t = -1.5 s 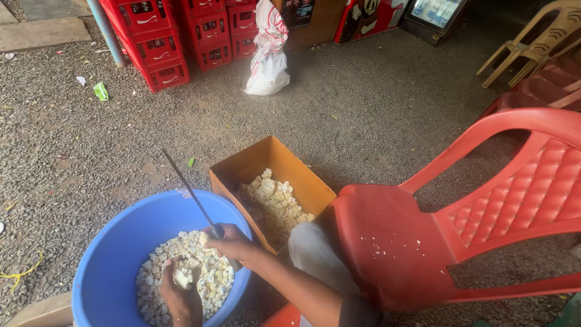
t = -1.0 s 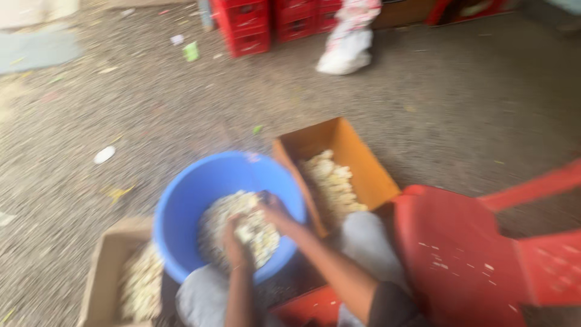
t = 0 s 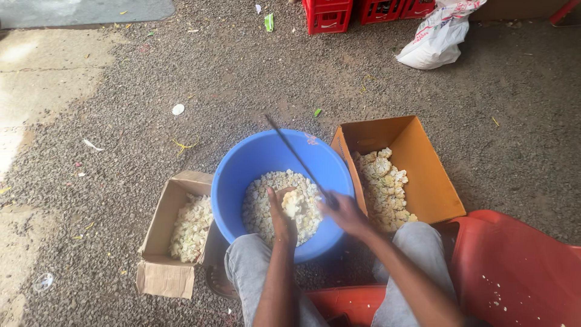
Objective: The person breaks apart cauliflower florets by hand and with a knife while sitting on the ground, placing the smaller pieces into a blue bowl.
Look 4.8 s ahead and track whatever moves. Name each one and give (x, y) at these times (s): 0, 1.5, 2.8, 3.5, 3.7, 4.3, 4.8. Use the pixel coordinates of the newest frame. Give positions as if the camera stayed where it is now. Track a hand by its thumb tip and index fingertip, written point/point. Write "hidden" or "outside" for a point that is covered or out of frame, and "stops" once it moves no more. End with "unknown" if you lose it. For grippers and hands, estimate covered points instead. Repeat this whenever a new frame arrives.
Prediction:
long thin knife: (304, 166) (313, 152) (294, 185) (316, 202) (312, 205) (308, 210) (301, 210)
white cauliflower chunk: (292, 203) (307, 200) (297, 201) (301, 196) (301, 198) (291, 197) (291, 206)
left hand: (268, 191)/(294, 190) (314, 200)/(310, 194) (305, 195)/(307, 197) (289, 189)/(289, 186) (287, 188)/(302, 183) (290, 194)/(301, 194) (285, 194)/(290, 188)
right hand: (317, 205)/(317, 194) (323, 190)/(326, 192) (310, 226)/(318, 230) (313, 202)/(310, 205) (307, 210)/(306, 210) (319, 227)/(327, 230) (305, 223)/(313, 231)

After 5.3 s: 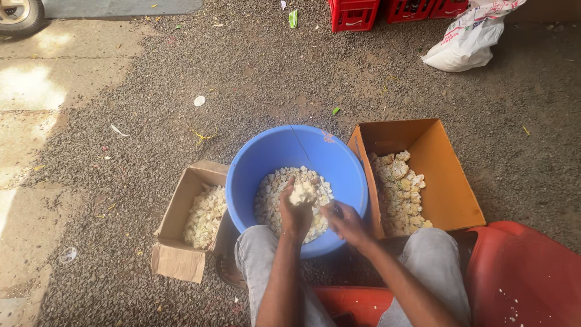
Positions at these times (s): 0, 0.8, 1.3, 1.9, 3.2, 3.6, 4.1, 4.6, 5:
long thin knife: (313, 175) (292, 184) (315, 166) (306, 161) (290, 188) (306, 185) (330, 166) (305, 185) (297, 178)
left hand: (295, 188)/(297, 175) (313, 195)/(315, 191) (302, 195)/(315, 179) (286, 192)/(290, 186) (300, 186)/(308, 189) (295, 187)/(307, 175) (311, 192)/(309, 184) (291, 185)/(301, 179) (309, 191)/(306, 181)
right hand: (322, 210)/(323, 215) (318, 225)/(328, 236) (319, 214)/(322, 208) (295, 194)/(298, 194) (311, 222)/(314, 229) (318, 212)/(309, 225) (322, 194)/(324, 196) (313, 212)/(313, 214) (311, 216)/(315, 222)

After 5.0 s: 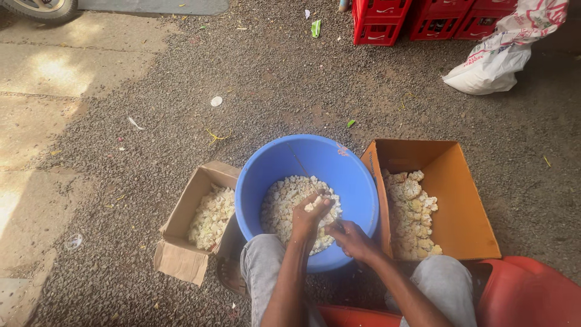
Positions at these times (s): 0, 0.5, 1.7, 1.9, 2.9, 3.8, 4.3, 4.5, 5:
long thin knife: (314, 187) (330, 192) (315, 225) (314, 226) (317, 228) (376, 202) (398, 174) (390, 134) (395, 143)
white cauliflower chunk: (317, 203) (314, 205) (305, 203) (305, 203) (310, 206) hidden hidden hidden hidden
left hand: (327, 201)/(324, 191) (312, 198)/(306, 185) (311, 199)/(312, 198) (310, 198)/(314, 196) (312, 198)/(318, 196) (304, 209)/(291, 204) (394, 221)/(391, 216) (397, 223)/(393, 218) (392, 216)/(388, 210)
right hand: (326, 226)/(330, 232) (326, 214)/(322, 222) (312, 233)/(315, 238) (313, 231)/(315, 237) (312, 232)/(317, 240) (363, 206)/(367, 212) (391, 173)/(387, 181) (400, 174)/(392, 181) (403, 179)/(397, 188)

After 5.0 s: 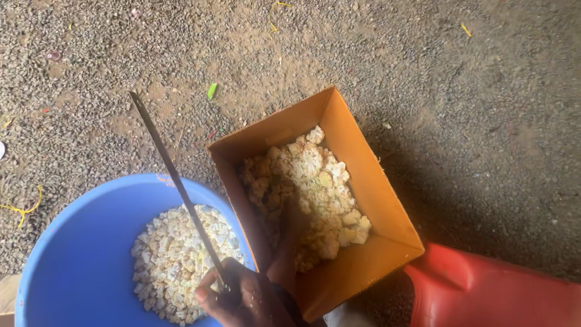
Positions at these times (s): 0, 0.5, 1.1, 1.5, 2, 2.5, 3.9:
long thin knife: (186, 200) (229, 209) outside outside outside (132, 326) outside
white cauliflower floret: hidden (224, 256) outside outside outside outside outside
left hand: (296, 205)/(291, 196) (233, 268)/(229, 244) outside outside outside outside outside
right hand: (202, 295)/(212, 292) (217, 271)/(222, 261) outside outside outside outside outside

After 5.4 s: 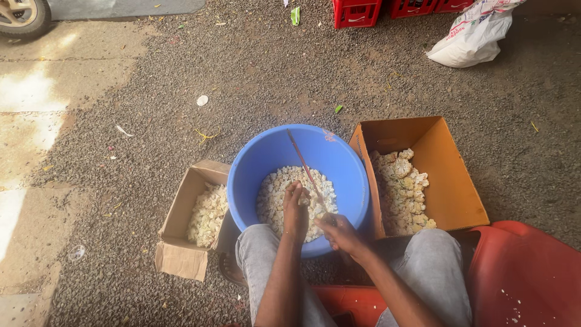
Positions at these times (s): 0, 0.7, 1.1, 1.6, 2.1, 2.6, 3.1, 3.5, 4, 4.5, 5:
long thin knife: (313, 183) (299, 191) (321, 182) (320, 181) (336, 171) (371, 156) (359, 128) (379, 179) (406, 177) (332, 195) (366, 197)
white cauliflower floret: (301, 196) (310, 196) (309, 187) (232, 198) hidden hidden hidden hidden hidden hidden hidden
large yellowish cauliflower chunk: hidden hidden hidden hidden hidden hidden hidden (408, 229) (380, 168) (313, 230) (319, 229)
left hand: (298, 186)/(302, 183) (299, 184)/(310, 184) (302, 189)/(305, 180) (213, 202)/(228, 190) (281, 185)/(287, 180) (373, 211)/(364, 206) (381, 228)/(373, 224) (396, 222)/(391, 217) (370, 171)/(363, 160) (315, 224)/(305, 213) (308, 215)/(323, 212)
right hand: (314, 222)/(321, 230) (314, 233)/(317, 238) (320, 217)/(326, 224) (323, 215)/(330, 221) (332, 198)/(338, 205) (365, 178)/(366, 192) (371, 167)/(366, 176) (376, 175)/(368, 181) (390, 174)/(385, 178) (327, 230)/(327, 230) (347, 232)/(343, 236)

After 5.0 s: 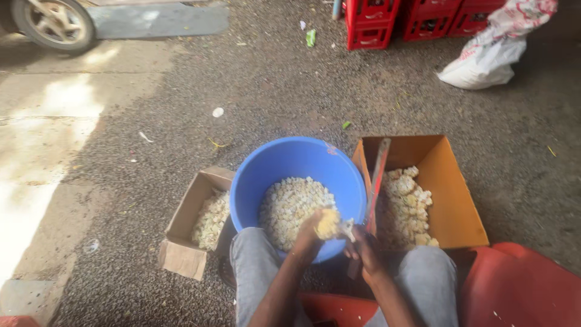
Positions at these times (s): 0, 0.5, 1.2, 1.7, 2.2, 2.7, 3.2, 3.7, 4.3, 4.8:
long thin knife: (373, 200) (381, 192) (365, 218) (359, 216) (333, 203) (297, 211) (291, 187) (181, 127) (326, 201) (293, 220)
large yellowish cauliflower chunk: (327, 223) (308, 214) outside outside outside outside hidden hidden hidden hidden
small cauliflower floret: (348, 230) (352, 225) (349, 237) (345, 233) (305, 219) (312, 225) (290, 210) (268, 208) (291, 215) (284, 228)
left hand: (319, 211)/(333, 211) (310, 212)/(300, 204) outside (333, 228)/(329, 213) (301, 215)/(306, 202) (300, 204)/(318, 202) (259, 202)/(284, 190) (268, 204)/(268, 201) (286, 212)/(290, 210) (265, 221)/(289, 215)
right hand: (353, 230)/(350, 235) (350, 231)/(353, 221) (346, 241)/(350, 235) (339, 239)/(344, 226) (336, 246)/(329, 236) (308, 256)/(312, 257) (290, 229)/(295, 223) (206, 175)/(215, 163) (328, 226)/(323, 231) (303, 251)/(302, 258)

